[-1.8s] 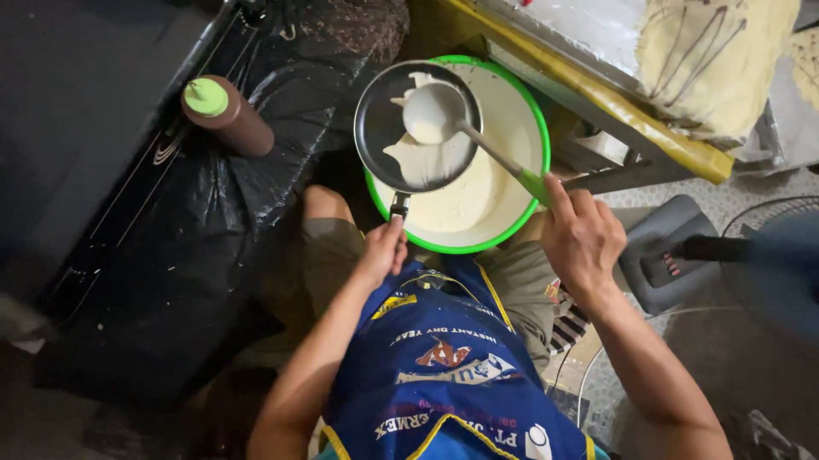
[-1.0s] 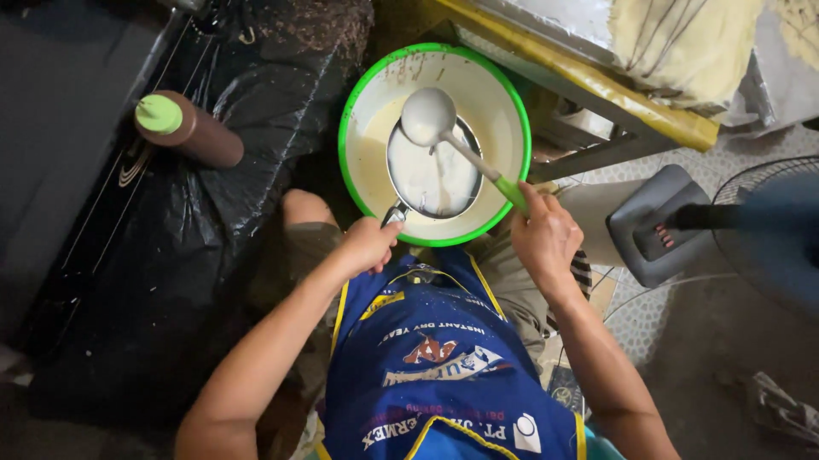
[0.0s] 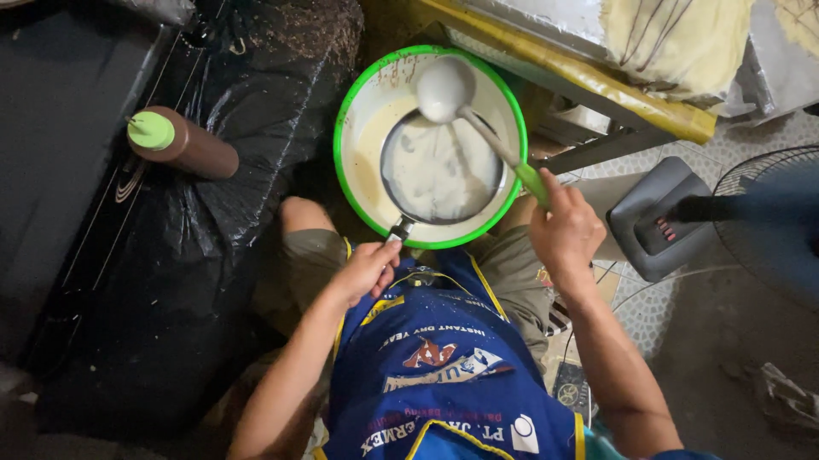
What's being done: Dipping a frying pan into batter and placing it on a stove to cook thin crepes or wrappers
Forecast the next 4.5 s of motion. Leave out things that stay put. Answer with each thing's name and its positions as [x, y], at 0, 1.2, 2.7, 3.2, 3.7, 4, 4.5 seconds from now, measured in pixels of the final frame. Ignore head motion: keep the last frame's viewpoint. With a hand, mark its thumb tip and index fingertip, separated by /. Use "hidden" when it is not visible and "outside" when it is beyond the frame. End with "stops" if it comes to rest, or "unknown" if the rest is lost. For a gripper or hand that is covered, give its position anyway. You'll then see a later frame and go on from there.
green frying pan with black handle: [442, 167] [414, 140] outside stops
dark frying pan with wrapped handle: hidden outside outside outside outside outside [37, 254]
ladle with green handle: [499, 146] [484, 230] stops
chocolate squeeze bottle with green cap: [184, 144] [184, 144] [184, 144] [184, 144] [184, 144] [184, 144] [170, 123]
left hand: [396, 242]/[395, 264] [362, 229]/[361, 234] [61, 9]/outside [304, 147]/[364, 140] [410, 178]/[416, 177] [408, 148]/[358, 106] [218, 345]/[210, 342]
right hand: [544, 204]/[543, 171] [491, 156]/[485, 140] [646, 54]/[631, 52] outside outside [458, 48]/[438, 88] [183, 169]/[189, 88]

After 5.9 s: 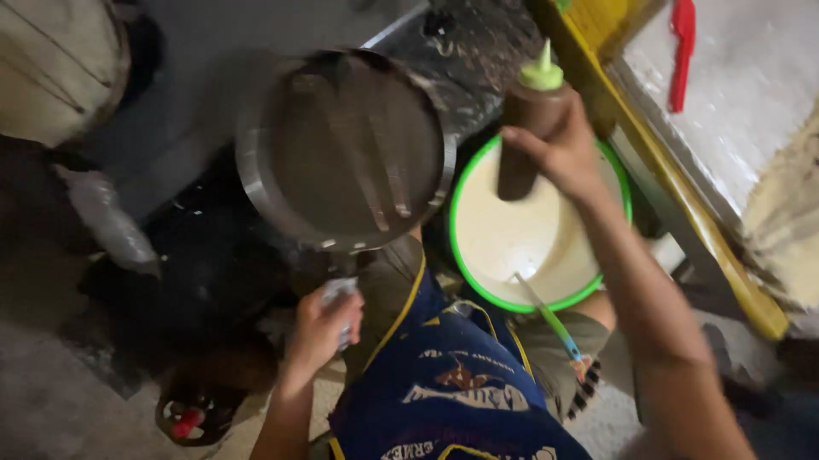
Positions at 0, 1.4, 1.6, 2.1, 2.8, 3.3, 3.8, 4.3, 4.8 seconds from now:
dark frying pan with wrapped handle: [346, 151] [648, 365] [668, 350] [658, 316] [493, 194] [525, 216] [532, 206] [523, 190] [574, 215]
ladle with green handle: [543, 310] [543, 310] [543, 310] [540, 305] [536, 297] [606, 302] [607, 288] [629, 250] [609, 278]
chocolate squeeze bottle with green cap: [530, 128] [408, 81] stops
red silicone brush: hidden [705, 409] [622, 414] [676, 365] hidden hidden hidden hidden hidden
left hand: [359, 297]/[358, 310] [565, 389]/[538, 399] [587, 392]/[560, 400] [550, 364]/[533, 377] [451, 294]/[425, 306] [460, 277]/[429, 268] [478, 253]/[460, 266] [469, 257]/[467, 277] [521, 265]/[508, 285]
right hand: [503, 135]/[538, 102] [684, 426]/[687, 421] [627, 436]/[624, 434] [650, 378]/[654, 376] [543, 311]/[557, 296] [629, 336]/[635, 332] [636, 351]/[646, 321] [647, 326]/[667, 298] [625, 350]/[646, 326]

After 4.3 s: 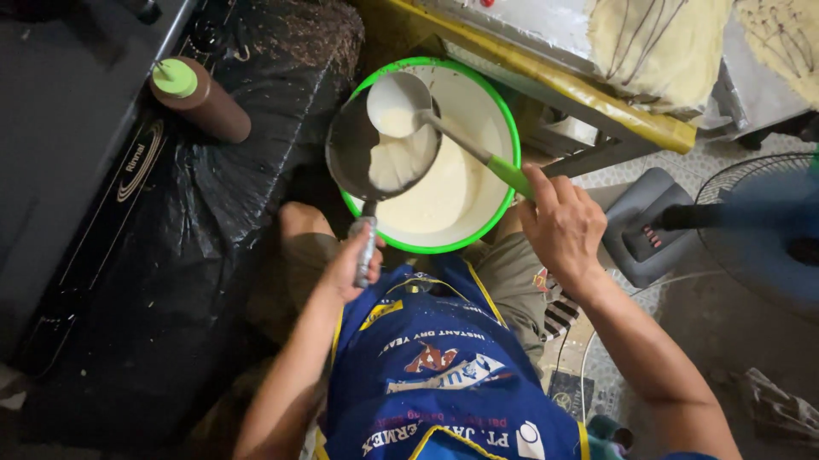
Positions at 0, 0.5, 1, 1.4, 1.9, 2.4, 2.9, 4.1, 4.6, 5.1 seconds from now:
dark frying pan with wrapped handle: [383, 141] [434, 138] [451, 159] [450, 161] [435, 174] [399, 160] [336, 188] hidden hidden hidden
ladle with green handle: [463, 143] [469, 177] [518, 152] [513, 150] [475, 224] [457, 238] hidden [477, 239] stops
left hand: [369, 225]/[382, 244] [412, 207]/[417, 231] [414, 245]/[410, 260] [411, 245]/[406, 258] [361, 241]/[349, 237] [380, 239]/[365, 247] [341, 277]/[349, 276] unknown
right hand: [532, 201]/[528, 168] [528, 233]/[529, 202] [561, 224]/[568, 194] [559, 218]/[566, 192] [503, 255]/[503, 236] [489, 264]/[486, 235] [2, 333]/[24, 335] [608, 76]/[597, 74] outside outside

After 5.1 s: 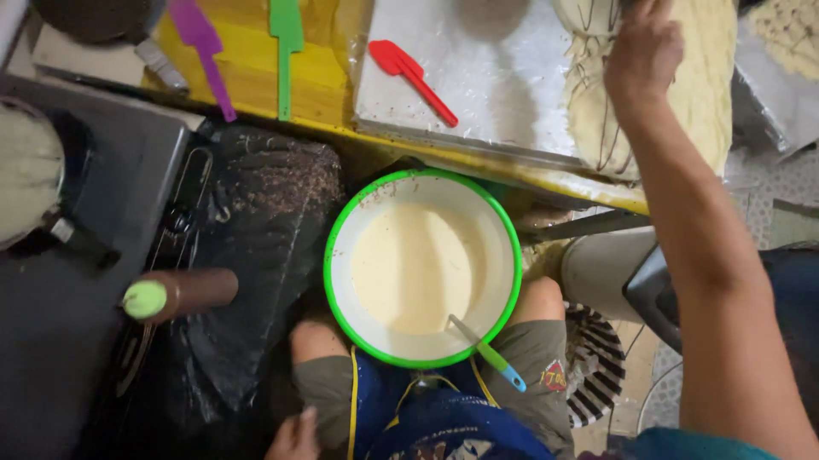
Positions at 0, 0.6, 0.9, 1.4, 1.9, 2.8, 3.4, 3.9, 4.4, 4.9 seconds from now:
dark frying pan with wrapped handle: [595, 10] [86, 447] [140, 440] [413, 334] [443, 325] outside [381, 305] [390, 288] [364, 276] [399, 260]
ladle with green handle: [480, 345] [480, 345] [480, 345] [480, 345] [480, 345] [492, 325] [501, 309] [472, 329] [444, 289] [453, 329]
chocolate squeeze bottle with green cap: [183, 294] [183, 294] [182, 272] [478, 350] [540, 407] [178, 329] stops
right hand: [644, 32]/outside [269, 398]/[280, 390] [180, 307]/[185, 252] [462, 380]/[458, 327] [505, 414]/[517, 361] [287, 361]/[278, 298] [546, 325]/[542, 320] [543, 370]/[533, 338] [519, 343]/[510, 317] [527, 384]/[517, 361]

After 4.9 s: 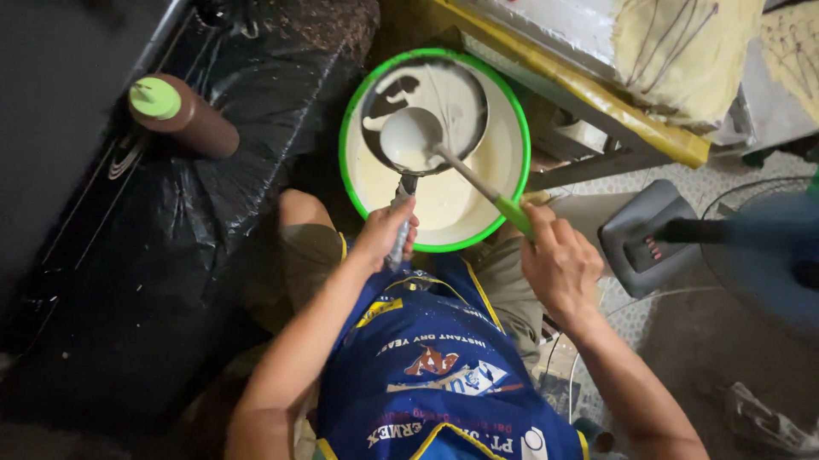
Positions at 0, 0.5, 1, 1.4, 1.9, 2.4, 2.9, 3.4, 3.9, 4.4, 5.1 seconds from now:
green frying pan with black handle: outside outside outside outside outside outside outside outside outside outside [87, 209]
dark frying pan with wrapped handle: [424, 115] [452, 160] [447, 155] [446, 168] [421, 153] [368, 110] outside outside outside outside outside
ladle with green handle: [471, 176] [495, 161] [521, 152] [484, 232] [479, 232] [486, 234] stops
left hand: [414, 199]/[416, 225] [419, 239]/[405, 257] [412, 240]/[401, 255] [362, 232]/[348, 240] [366, 229]/[354, 236] [376, 206]/[375, 232] outside outside [278, 178]/[341, 170] [443, 150]/[435, 127] [182, 332]/[209, 335]
right hand: [528, 233]/[529, 204] [529, 218]/[538, 194] [553, 222]/[565, 199] [514, 261]/[513, 244] [493, 251]/[499, 232] outside outside [674, 46]/[661, 41] [700, 14]/outside [551, 23]/[533, 50] [181, 152]/[205, 72]

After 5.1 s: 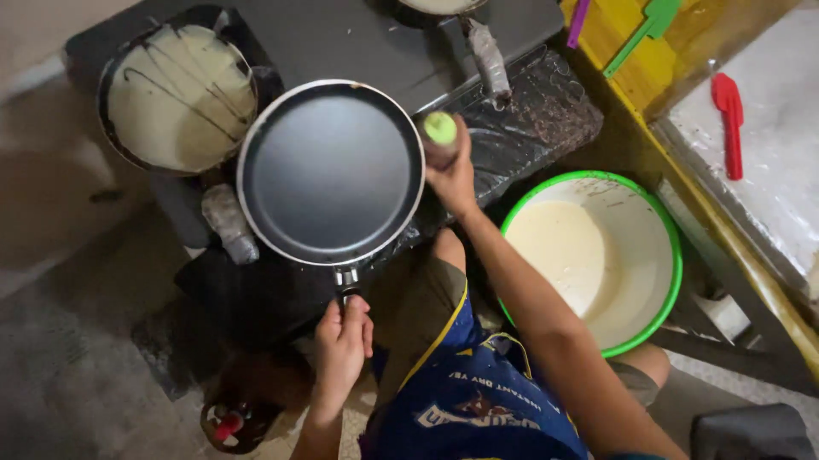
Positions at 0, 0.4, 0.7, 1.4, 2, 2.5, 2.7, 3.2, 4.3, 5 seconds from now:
green frying pan with black handle: [331, 172] [518, 249] [586, 303] [523, 223] [481, 210] [549, 249] [565, 247] [573, 247] [605, 267] [614, 280]
ladle with green handle: [591, 355] [591, 355] [591, 355] [591, 355] [608, 344] [624, 334] [667, 347] [649, 316] [654, 310] [685, 329]
chocolate squeeze bottle with green cap: [440, 141] [590, 302] [645, 334] [638, 258] [455, 138] stops
left hand: [356, 299]/[366, 311] [468, 325]/[460, 349] [522, 353]/[504, 370] [466, 314]/[461, 334] [437, 323]/[424, 338] [484, 295]/[458, 301] [490, 282]/[464, 282] [515, 282]/[500, 296] [552, 298]/[539, 315] [537, 327]/[522, 339]
right hand: [414, 167]/[464, 122] [558, 324]/[581, 267] [635, 351]/[641, 315] [607, 254]/[656, 222] [511, 270]/[533, 242] [642, 365]/[644, 361] [697, 394]/[701, 381] [670, 380]/[681, 354] [662, 376]/[678, 352] [691, 407]/[709, 378]

